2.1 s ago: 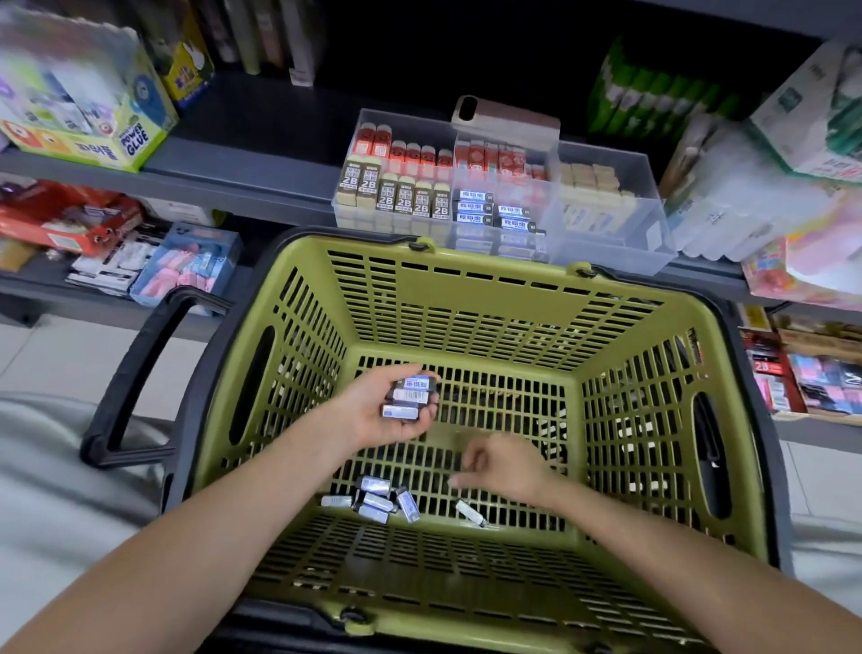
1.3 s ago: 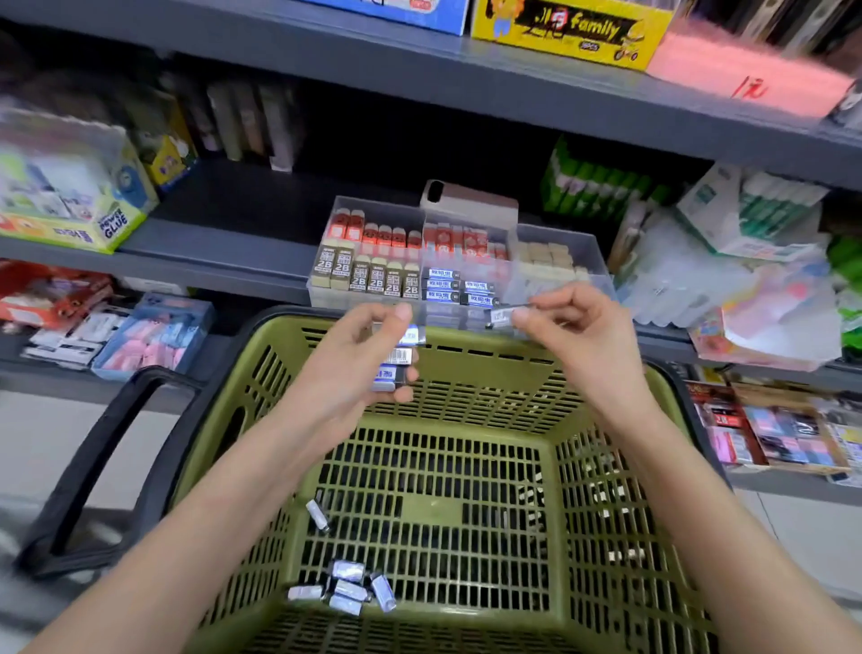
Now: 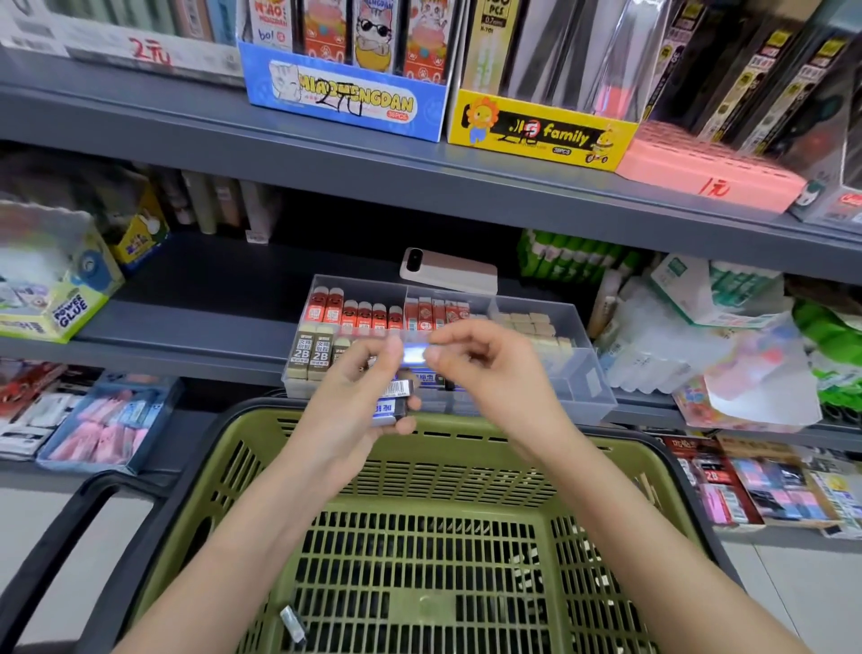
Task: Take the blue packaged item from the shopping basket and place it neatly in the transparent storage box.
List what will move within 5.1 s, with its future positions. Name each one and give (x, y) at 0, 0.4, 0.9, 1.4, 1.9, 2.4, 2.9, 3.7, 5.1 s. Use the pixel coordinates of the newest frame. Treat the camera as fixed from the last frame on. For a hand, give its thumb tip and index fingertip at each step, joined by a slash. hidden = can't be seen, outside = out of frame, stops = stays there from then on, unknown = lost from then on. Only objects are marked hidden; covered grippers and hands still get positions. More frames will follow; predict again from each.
blue packaged eraser: (416, 355) (466, 384) (491, 330) (469, 351) (462, 353) hidden hidden hidden hidden
blue packaged eraser: (396, 388) (426, 430) (428, 413) (387, 414) (403, 392) (479, 346) (466, 356) hidden hidden
blue packaged eraser: hidden (408, 395) (404, 383) (359, 389) (392, 390) (423, 391) (388, 399) (416, 398) (465, 369)
blue packaged eraser: (387, 407) (407, 440) (413, 429) (376, 430) (396, 412) (423, 421) (386, 425) (394, 427) (406, 377)
left hand: (402, 339)/(418, 349) (458, 389)/(463, 404) (451, 367)/(455, 375) (399, 367)/(409, 375) (397, 339)/(421, 361) (416, 329)/(454, 361) (391, 348)/(423, 370) (421, 379)/(439, 360) (395, 353)/(399, 367)
right hand: (424, 352)/(427, 340) (463, 369)/(458, 333) (502, 331)/(507, 332) (476, 327)/(486, 341) (449, 325)/(454, 343) (487, 326)/(500, 324) (470, 362)/(487, 357) (423, 366)/(416, 364) (469, 360)/(468, 369)

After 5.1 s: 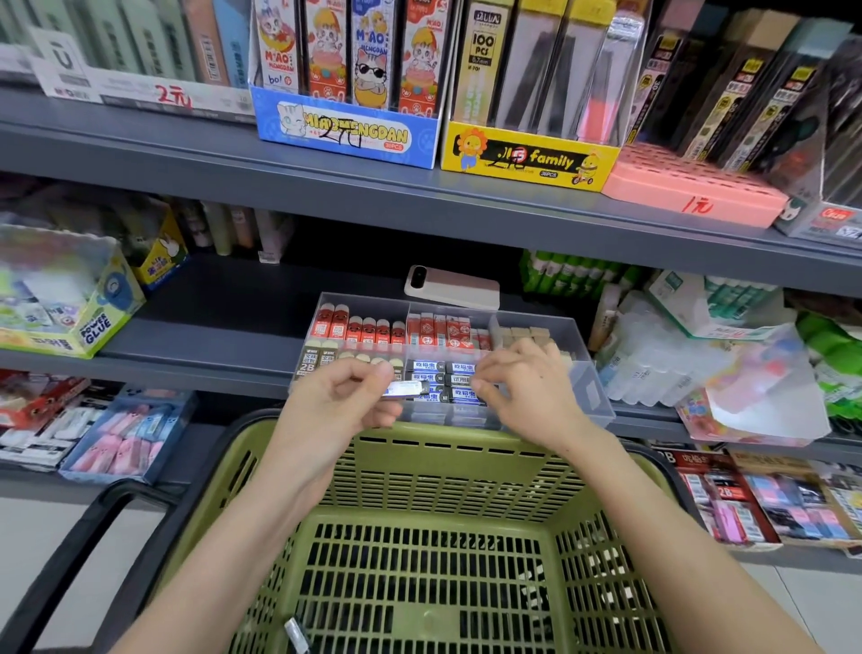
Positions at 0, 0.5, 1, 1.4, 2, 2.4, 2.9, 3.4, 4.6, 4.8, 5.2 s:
blue packaged eraser: (404, 388) (425, 381) (460, 377) (440, 357) (425, 367) stops
blue packaged eraser: (296, 635) (296, 635) (296, 635) (296, 635) (296, 635) (296, 635) (297, 635) (269, 604) (327, 598) (308, 597) (287, 573)
blue packaged eraser: hidden hidden hidden hidden outside outside outside outside (303, 605) (302, 578) (261, 557)
blue packaged eraser: hidden hidden hidden hidden hidden outside outside outside (324, 591) (311, 583) (278, 564)
blue packaged eraser: hidden hidden hidden hidden hidden outside outside outside (313, 551) (295, 552) (256, 533)
left hand: (393, 365)/(397, 379) (420, 378)/(414, 370) (444, 416)/(435, 392) (363, 434)/(362, 392) (347, 440)/(354, 396) (267, 513)/(272, 480) (313, 588)/(325, 546) (272, 575)/(303, 559) (350, 536)/(349, 549) (345, 523)/(340, 542) (299, 493)/(308, 509)
right hand: (468, 373)/(468, 382) (428, 380)/(429, 378) (464, 363)/(454, 361) (441, 353)/(449, 352) (436, 366)/(434, 368) (308, 650)/(321, 618) (289, 639)/(279, 634) outside (365, 609)/(363, 617) outside outside

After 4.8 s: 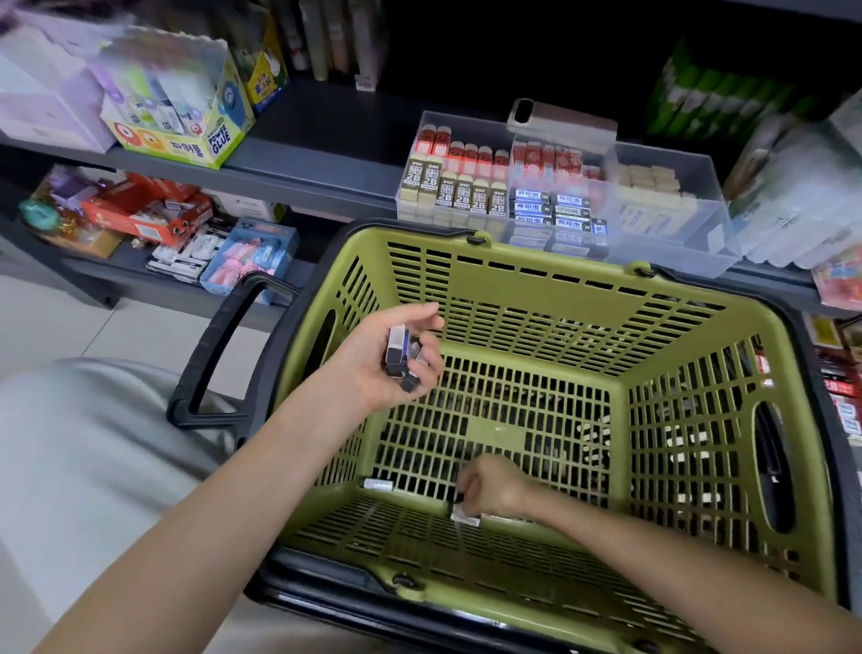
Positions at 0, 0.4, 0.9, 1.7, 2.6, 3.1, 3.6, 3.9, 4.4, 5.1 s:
blue packaged eraser: (408, 378) (393, 353) (393, 355) hidden hidden hidden hidden hidden hidden hidden
blue packaged eraser: (409, 351) (379, 323) (387, 327) (441, 253) (413, 239) (418, 234) (421, 229) (434, 234) (438, 237) (466, 233)
blue packaged eraser: (415, 358) (395, 328) hidden hidden (438, 219) (438, 217) (443, 224) (445, 228) (450, 235) (495, 243)
blue packaged eraser: (396, 348) (367, 322) (377, 326) (451, 259) (422, 251) (429, 248) (438, 232) (457, 238) (582, 233) hidden
blue packaged eraser: (465, 516) (396, 466) (396, 437) (500, 209) (470, 177) (549, 170) (539, 179) (533, 183) stops
blue packaged eraser: (379, 484) (379, 484) (385, 459) (573, 172) hidden hidden hidden hidden hidden hidden
left hand: (447, 316)/(442, 331) (410, 280)/(417, 294) (417, 292)/(418, 302) (490, 196)/(493, 203) (454, 179)/(473, 179) (451, 166)/(470, 189) (425, 138)/(444, 206) (439, 152)/(469, 208) (438, 164)/(463, 218) (443, 181)/(484, 212)
right hand: (454, 512)/(457, 493) (387, 461)/(386, 460) (384, 456)/(379, 447) (559, 187)/(557, 164) (489, 173)/(484, 155) (558, 156)/(564, 170) (507, 143)/(512, 177) (447, 236)/(445, 224) (582, 209)/(591, 216) (448, 246)/(479, 241)

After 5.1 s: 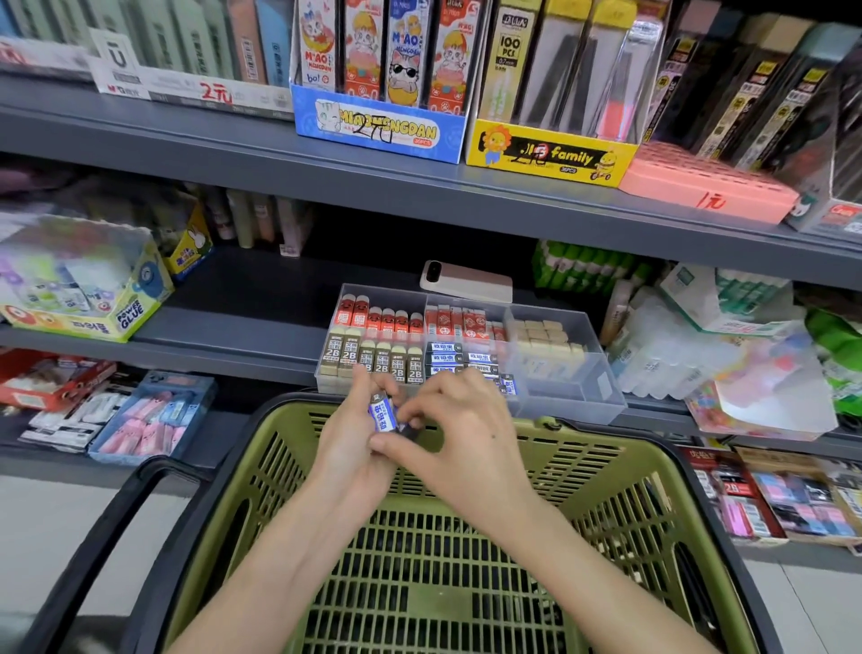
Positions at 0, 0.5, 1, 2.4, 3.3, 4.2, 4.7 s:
blue packaged eraser: hidden (439, 435) (415, 429) (417, 385) (478, 364) (495, 343) (484, 351)
blue packaged eraser: (384, 414) (465, 390) (486, 367) (485, 375) hidden hidden hidden
blue packaged eraser: (411, 425) (441, 426) (404, 394) (491, 356) (493, 357) (493, 357) hidden
left hand: (360, 361)/(399, 392) (456, 384)/(470, 391) (422, 399)/(429, 371) (431, 404)/(422, 363) (490, 370)/(455, 356) (487, 413)/(476, 373) (480, 410)/(473, 377)
right hand: (366, 436)/(397, 420) (473, 381)/(475, 368) (486, 366)/(496, 359) (499, 340)/(500, 345) (490, 374)/(477, 371) (497, 334)/(500, 334) (489, 340)/(497, 340)

